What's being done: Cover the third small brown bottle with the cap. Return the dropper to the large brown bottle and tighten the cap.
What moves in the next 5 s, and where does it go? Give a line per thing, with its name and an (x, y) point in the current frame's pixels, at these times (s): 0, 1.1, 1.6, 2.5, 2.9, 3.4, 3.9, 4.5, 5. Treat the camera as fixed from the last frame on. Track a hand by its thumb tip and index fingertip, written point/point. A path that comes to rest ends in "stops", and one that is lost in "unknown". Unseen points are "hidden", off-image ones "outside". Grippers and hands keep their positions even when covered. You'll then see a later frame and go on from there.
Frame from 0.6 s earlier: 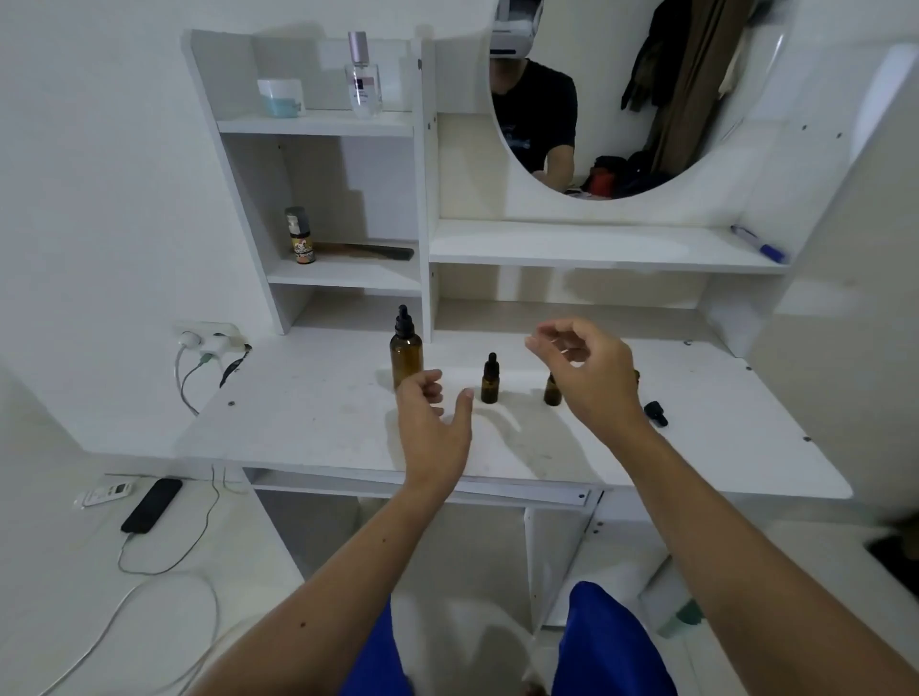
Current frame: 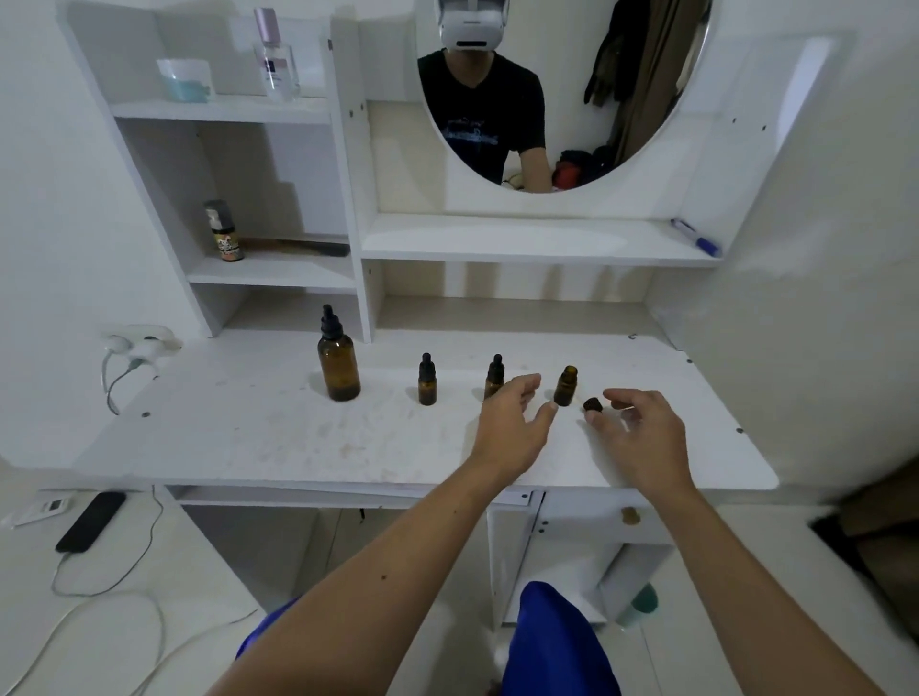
small black dropper cap: (593, 408) (597, 358) (572, 364) stops
left hand: (551, 402)/(534, 374) (568, 389)/(561, 376) (563, 394)/(565, 380) (563, 394)/(560, 378) (565, 394)/(560, 378) (563, 394)/(561, 378) (565, 393)/(560, 378) (558, 395)/(559, 380) (558, 419)/(542, 383)
right hand: (588, 413)/(602, 395) (597, 368)/(593, 353) (569, 375)/(569, 365) (571, 367)/(584, 365) (572, 367)/(571, 351) (566, 372)/(572, 362) (567, 376)/(563, 366) (562, 371)/(573, 369) (566, 365)/(584, 341)

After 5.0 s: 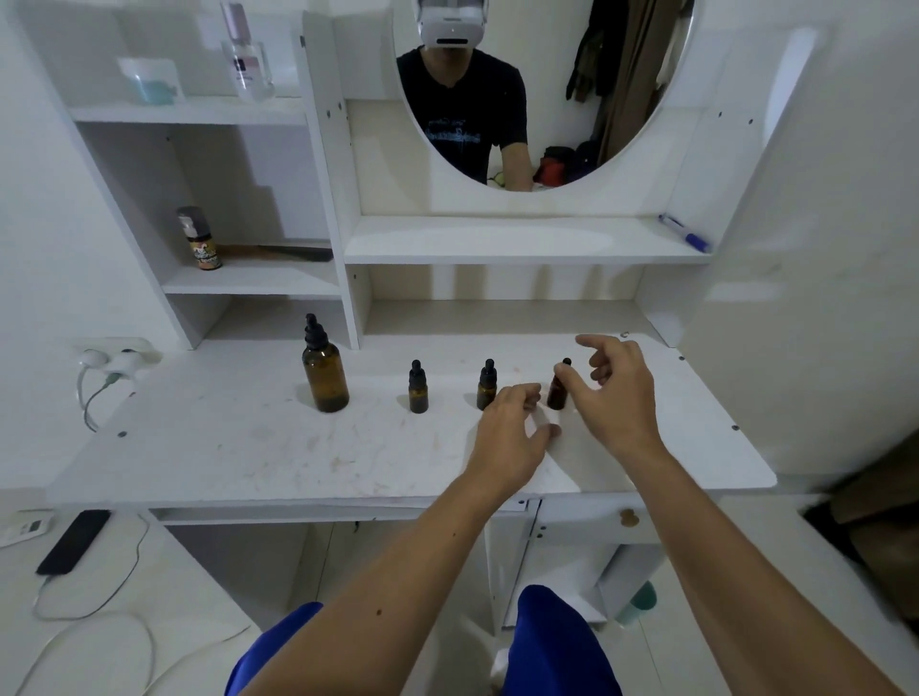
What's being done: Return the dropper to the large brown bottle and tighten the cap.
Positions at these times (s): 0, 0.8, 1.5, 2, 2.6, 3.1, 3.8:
left hand: (553, 423)/(536, 386) (326, 410)/(307, 393) (342, 385)/(321, 363) stops
right hand: (560, 368)/(577, 342) (318, 338)/(316, 300) (310, 334)/(320, 322) (309, 332)/(328, 318) (310, 334)/(317, 318) (320, 339)/(310, 324) (305, 344)/(318, 329)

